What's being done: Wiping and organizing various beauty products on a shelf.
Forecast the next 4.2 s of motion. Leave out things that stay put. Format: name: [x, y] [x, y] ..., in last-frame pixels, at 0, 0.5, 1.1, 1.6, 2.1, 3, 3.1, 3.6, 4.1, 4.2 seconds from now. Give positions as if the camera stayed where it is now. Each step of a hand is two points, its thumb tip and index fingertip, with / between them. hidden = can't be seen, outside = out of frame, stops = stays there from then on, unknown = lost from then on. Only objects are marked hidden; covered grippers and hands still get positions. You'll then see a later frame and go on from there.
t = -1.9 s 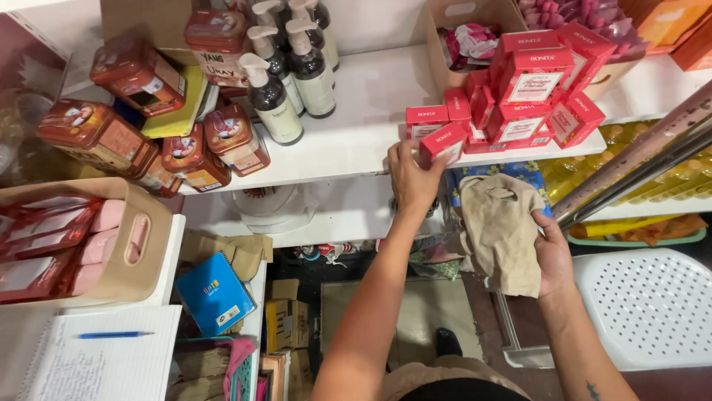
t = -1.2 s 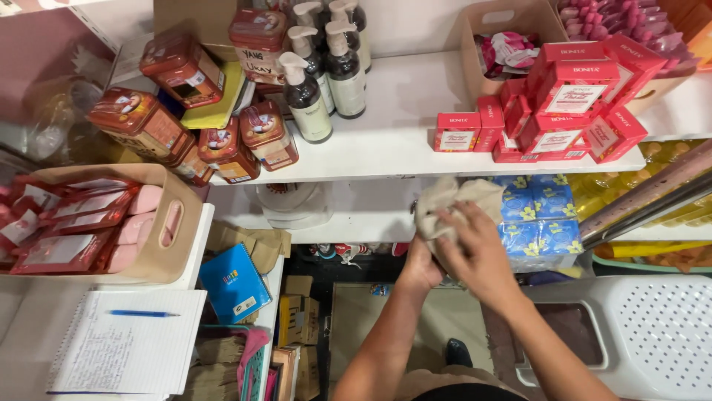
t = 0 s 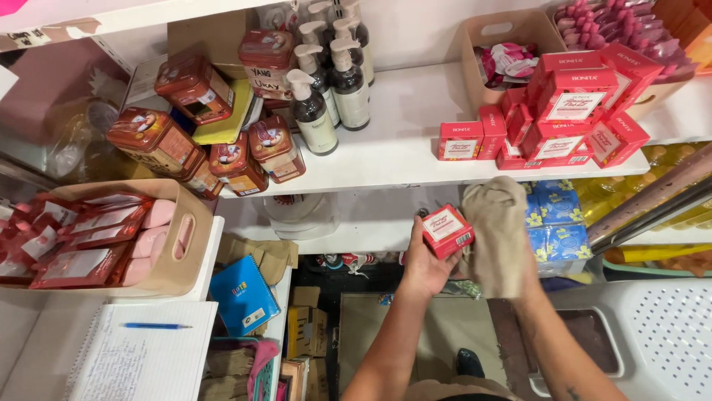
beige cloth: [495, 232] [461, 230] [520, 226] [502, 225] [472, 239] [482, 244] [489, 251] [476, 252] [460, 240] [453, 241]
red soap box: [447, 231] [443, 246] [484, 251] [478, 259] [441, 246] [447, 253] [448, 250] [452, 241] [409, 220] [395, 214]
left hand: [415, 218]/[444, 217] [442, 227]/[461, 221] [480, 245]/[460, 230] [477, 250]/[472, 237] [418, 228]/[432, 225] [420, 232]/[433, 231] [420, 230]/[432, 228] [447, 245]/[436, 236] [395, 229]/[389, 220] [382, 221]/[371, 214]
right hand: [486, 220]/[483, 204] [452, 255]/[471, 225] [538, 217]/[507, 215] [504, 217]/[504, 204] [480, 217]/[477, 216] [492, 218]/[473, 219] [503, 221]/[470, 221] [478, 232]/[475, 222] [469, 218]/[467, 206] [455, 223]/[455, 211]

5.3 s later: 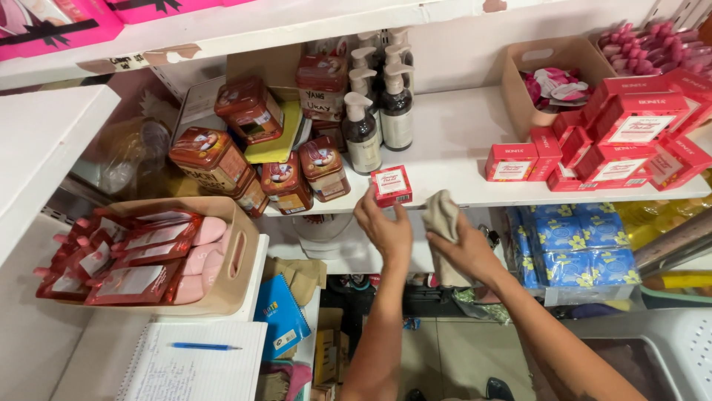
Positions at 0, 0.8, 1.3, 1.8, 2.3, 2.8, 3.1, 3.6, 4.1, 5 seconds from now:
beige cloth: [444, 232] [571, 212] [576, 221] [561, 225] [499, 245] [547, 258] [521, 278] [520, 238] [531, 245] [487, 244]
red soap box: [511, 163] [511, 163] [517, 157] [524, 222] [524, 239] [523, 255] [506, 254] [490, 247] [503, 240] hidden
left hand: [397, 203]/[371, 187] [498, 177]/[473, 150] [497, 174]/[470, 149] [493, 215]/[502, 213] [481, 246]/[504, 241] [491, 237]/[501, 240] [476, 237]/[484, 236] [467, 235]/[488, 235] [471, 229]/[497, 230] [486, 247]/[502, 249]
right hand: [429, 238]/[446, 199] [551, 222]/[577, 189] [558, 227]/[583, 192] [553, 225]/[557, 203] [493, 249]/[501, 230] [561, 224]/[522, 228] [519, 246]/[503, 248] [523, 256]/[526, 232] [530, 277]/[533, 241] [488, 250]/[495, 233]

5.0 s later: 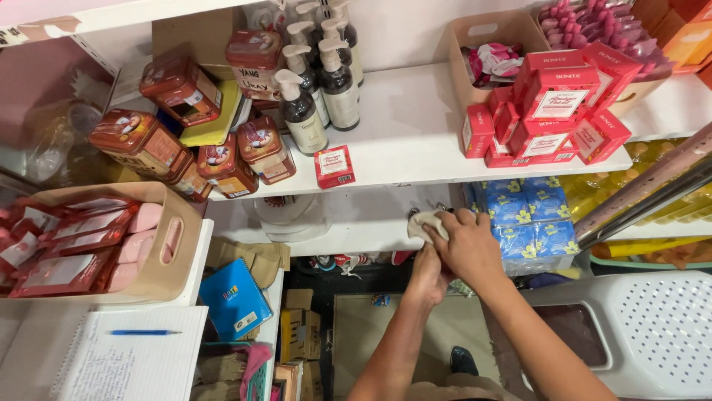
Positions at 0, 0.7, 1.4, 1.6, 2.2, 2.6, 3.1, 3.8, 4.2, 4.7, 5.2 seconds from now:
beige cloth: [428, 226] [480, 227] [485, 227] [492, 222] [491, 226] [454, 269] [388, 218] [371, 204] [373, 218] [384, 205] [480, 204]
red soap box: hidden [444, 231] [451, 237] [451, 238] [444, 232] [418, 216] [358, 176] [333, 159] [335, 159] [333, 148] [333, 148]
left hand: [433, 229]/[451, 230] [422, 214]/[447, 219] [440, 225]/[447, 225] [454, 239]/[450, 226] [441, 227]/[439, 217] [409, 213]/[392, 201] [356, 200]/[334, 180] [328, 175]/[312, 163] [323, 176]/[312, 164] [335, 200]/[312, 182] [438, 184]/[432, 166]
right hand: [428, 233]/[437, 215] [502, 205]/[473, 209] [491, 205]/[483, 200] [494, 202]/[498, 187] [488, 224]/[497, 209] [435, 246]/[441, 215] [371, 203]/[376, 176] [357, 177]/[358, 158] [348, 196]/[356, 168] [378, 193]/[390, 166] [473, 192]/[507, 144]

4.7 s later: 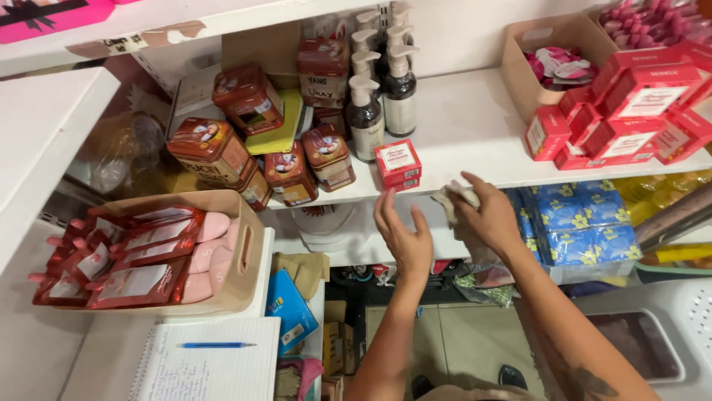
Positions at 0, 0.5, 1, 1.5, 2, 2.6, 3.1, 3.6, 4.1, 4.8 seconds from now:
beige cloth: [459, 212] [565, 209] [629, 197] [632, 199] [628, 203] [599, 179] [547, 199] [580, 222] [577, 221] [553, 216]
red soap box: [546, 133] [546, 133] [546, 133] [546, 133] [559, 126] [524, 195] [527, 222] [535, 227] [521, 227] [526, 249]
left hand: [414, 207]/[391, 189] [516, 189]/[510, 172] [574, 165]/[573, 122] [575, 159]/[566, 139] [578, 141]/[551, 136] [512, 181]/[531, 176] [513, 204]/[523, 204] [515, 211]/[506, 221] [501, 218]/[525, 213] [520, 228]/[533, 226]
right hand: [453, 199]/[465, 173] [557, 198]/[595, 148] [616, 198]/[638, 140] [618, 198]/[634, 139] [614, 197]/[626, 143] [603, 167]/[620, 141] [552, 198]/[566, 178] [564, 223]/[559, 208] [569, 222]/[566, 199] [555, 239]/[556, 209]

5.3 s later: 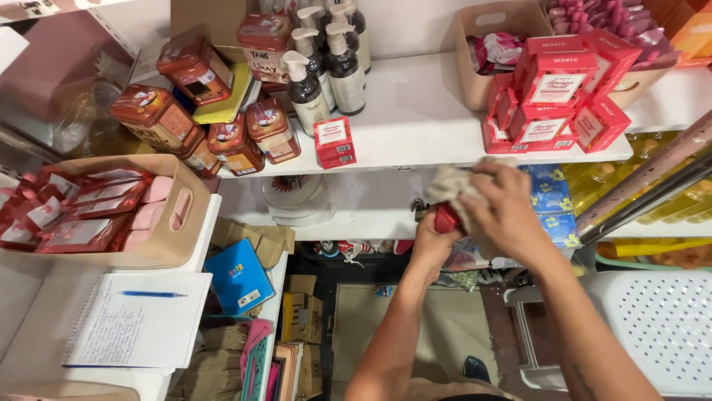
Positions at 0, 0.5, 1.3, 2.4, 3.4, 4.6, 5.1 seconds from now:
beige cloth: [456, 189] [503, 196] [482, 199] [358, 147] [360, 138] [587, 132] [587, 124]
red soap box: [446, 217] [451, 208] [432, 203] [326, 127] [326, 122] [344, 114] [344, 114]
left hand: [464, 230]/[455, 211] [447, 200]/[453, 200] [421, 194]/[427, 195] [324, 143]/[309, 132] [322, 146]/[304, 134] [520, 145]/[498, 109] [540, 110]/[509, 76]
right hand: [465, 201]/[468, 181] [511, 181]/[513, 172] [490, 195]/[496, 164] [345, 149]/[346, 129] [353, 150]/[357, 125] [581, 152]/[611, 103] [590, 138]/[615, 81]

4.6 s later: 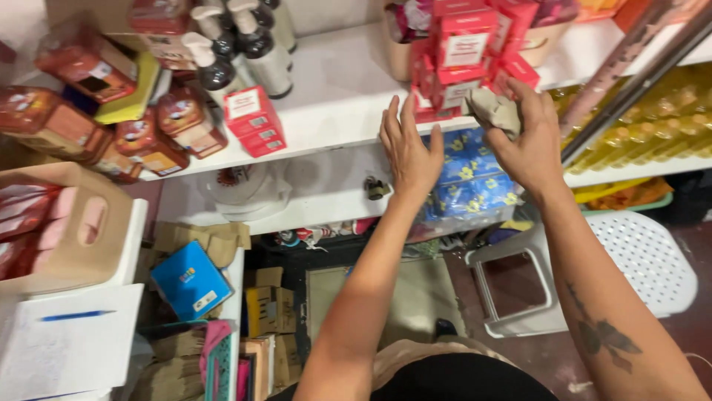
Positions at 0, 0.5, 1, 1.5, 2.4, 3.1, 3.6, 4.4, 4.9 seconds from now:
beige cloth: [495, 111] [497, 102] [480, 105] [489, 109] [377, 170] [434, 162] [370, 181] [434, 154] [389, 170]
red soap box: [465, 42] [465, 42] [468, 52] [471, 59] hidden [395, 185] [397, 185] [402, 185] [395, 203]
left hand: [436, 129]/[410, 94] [458, 90]/[423, 58] [447, 96]/[434, 51] [458, 76]/[436, 69] [373, 174]/[387, 164] [370, 175]/[371, 165] [370, 176]/[387, 167] [407, 192]/[397, 164] [398, 198]/[387, 170]
right hand: [492, 132]/[513, 80] [501, 116]/[518, 56] [483, 120]/[499, 53] [492, 127]/[505, 58] [376, 204]/[373, 168] [436, 142]/[430, 142] [375, 212]/[362, 177] [435, 160]/[432, 136] [402, 193]/[392, 163]

